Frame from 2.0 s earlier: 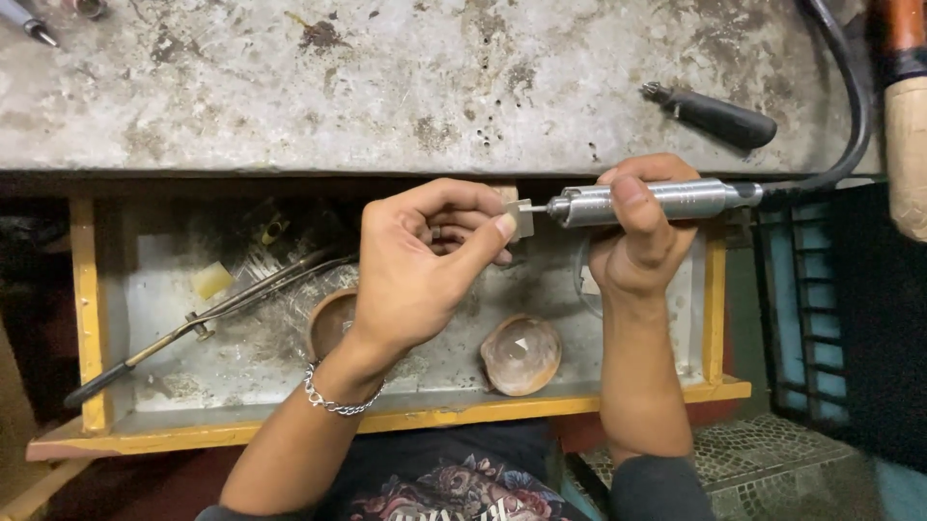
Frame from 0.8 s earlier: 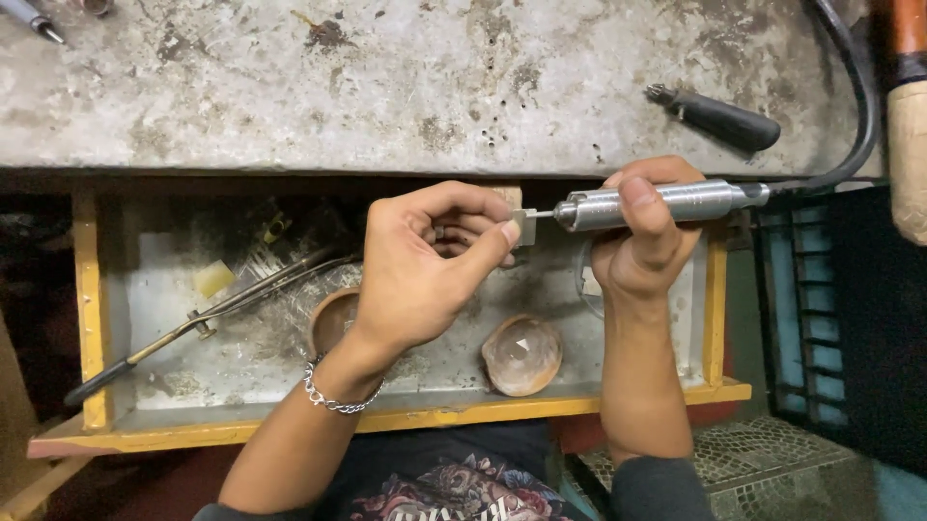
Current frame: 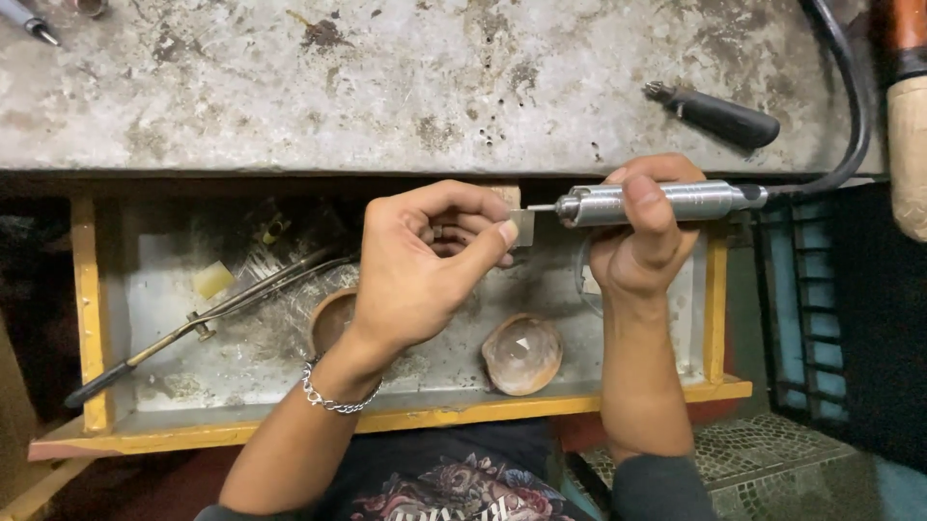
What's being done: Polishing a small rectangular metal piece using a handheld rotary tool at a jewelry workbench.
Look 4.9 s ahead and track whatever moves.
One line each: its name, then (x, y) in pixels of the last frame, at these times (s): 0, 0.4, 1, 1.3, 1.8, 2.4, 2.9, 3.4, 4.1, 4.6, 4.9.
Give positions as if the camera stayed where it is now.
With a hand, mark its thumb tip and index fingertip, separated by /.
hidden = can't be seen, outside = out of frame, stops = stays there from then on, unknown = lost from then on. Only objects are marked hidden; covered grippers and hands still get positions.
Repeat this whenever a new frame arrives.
right hand: (642, 182)/(633, 182) (639, 185)/(632, 188) (641, 188)/(632, 186) (646, 187)/(638, 187) (643, 188)/(633, 188) (628, 192)/(619, 194) (626, 192)/(619, 194) (625, 192)/(618, 196) (638, 187)/(627, 190) stops

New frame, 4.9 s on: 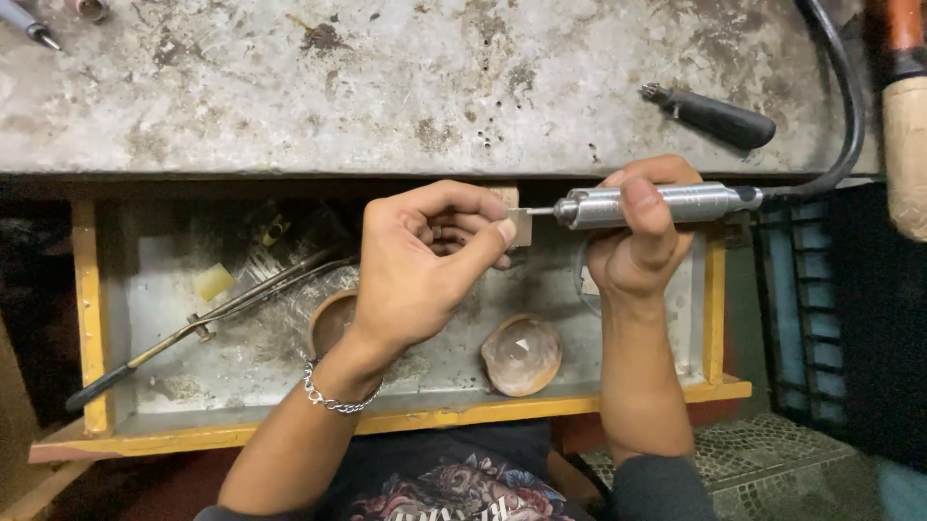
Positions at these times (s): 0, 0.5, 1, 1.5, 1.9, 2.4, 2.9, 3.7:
right hand: (642, 187)/(631, 188) (631, 190)/(621, 187) (630, 189)/(623, 186) (635, 191)/(627, 189) (632, 193)/(620, 191) (639, 193)/(630, 188) (621, 200)/(612, 196) (617, 200)/(605, 201)

